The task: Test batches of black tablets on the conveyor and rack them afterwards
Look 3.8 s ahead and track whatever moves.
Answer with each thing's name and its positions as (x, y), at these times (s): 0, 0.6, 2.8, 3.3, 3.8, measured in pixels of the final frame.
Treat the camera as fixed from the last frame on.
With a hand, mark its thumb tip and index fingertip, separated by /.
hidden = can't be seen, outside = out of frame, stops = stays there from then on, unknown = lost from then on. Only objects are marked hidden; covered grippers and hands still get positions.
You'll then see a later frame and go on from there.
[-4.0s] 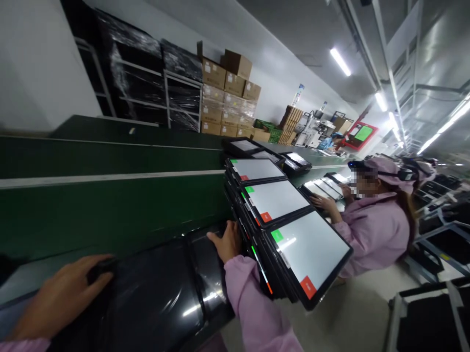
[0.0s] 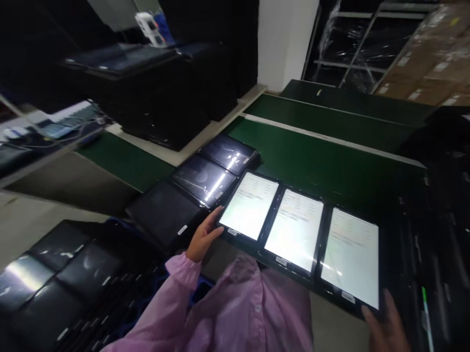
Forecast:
black tray holding three tablets: (295, 232) (311, 231) hidden hidden (289, 287)
left hand: (223, 226)/(221, 207) (231, 211)/(223, 201) unknown
right hand: (362, 299)/(384, 292) (367, 280)/(381, 275) unknown

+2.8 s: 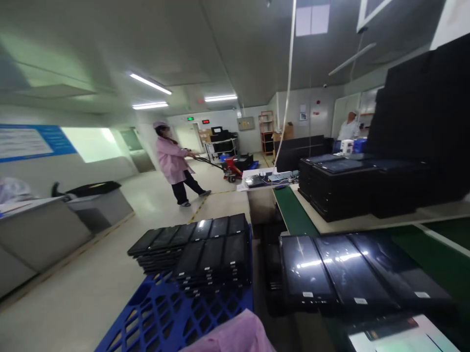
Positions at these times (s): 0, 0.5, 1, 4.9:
black tray holding three tablets: (408, 340) (408, 340) hidden outside

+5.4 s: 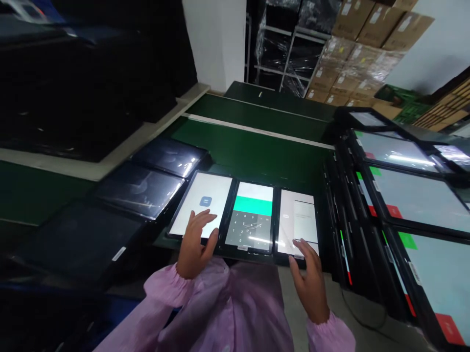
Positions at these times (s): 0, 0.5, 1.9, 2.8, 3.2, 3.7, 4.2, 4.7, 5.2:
left hand: (214, 230)/(217, 218) (218, 242)/(223, 233) (208, 207)/(219, 195) (175, 216)/(183, 201) (174, 219)/(181, 203) (179, 217)/(189, 203) (180, 221)/(188, 206) (251, 217)/(262, 206) (255, 217)/(267, 209)
right hand: (293, 259)/(294, 244) (294, 260)/(296, 245) (221, 206)/(217, 196) (218, 207)/(217, 196) (215, 208)/(215, 197) (216, 204)/(215, 195) (214, 207)/(213, 197) (280, 218)/(283, 207) (272, 216)/(270, 205)

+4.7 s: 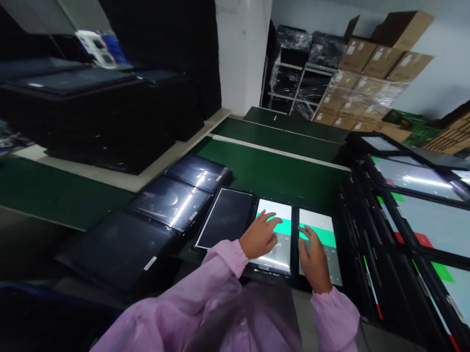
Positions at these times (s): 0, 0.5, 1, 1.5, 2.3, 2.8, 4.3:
left hand: (272, 235)/(283, 224) (275, 235)/(286, 227) (247, 242)/(261, 228) (228, 234)/(236, 221) (204, 239)/(197, 225) (300, 240)/(304, 226) (298, 254)/(312, 246)
right hand: (300, 238)/(302, 226) (292, 235)/(290, 224) (274, 246)/(270, 233) (283, 236)/(280, 225) (336, 257)/(340, 250) (339, 262)/(341, 250) (325, 253)/(320, 241)

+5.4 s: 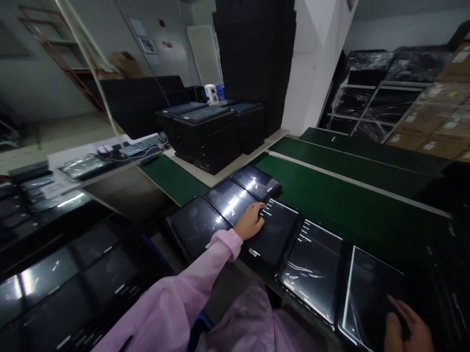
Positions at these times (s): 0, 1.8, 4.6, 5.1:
left hand: (260, 218)/(266, 206) (252, 253)/(257, 234) (271, 259)/(276, 239) (299, 297)/(311, 275)
right hand: (389, 309)/(389, 299) (402, 347)/(424, 346) unknown

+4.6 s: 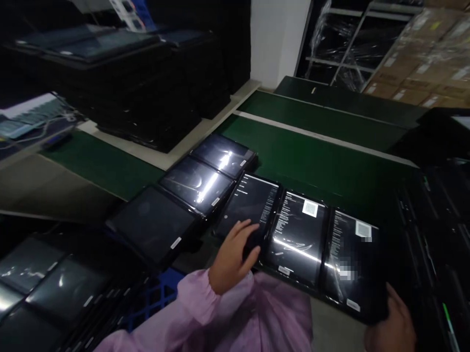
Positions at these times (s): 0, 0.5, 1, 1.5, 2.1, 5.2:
left hand: (253, 245)/(256, 223) (285, 276)/(297, 254) (247, 217)/(246, 200) (255, 197)/(263, 187) (268, 214)/(277, 203) (320, 210)/(318, 208)

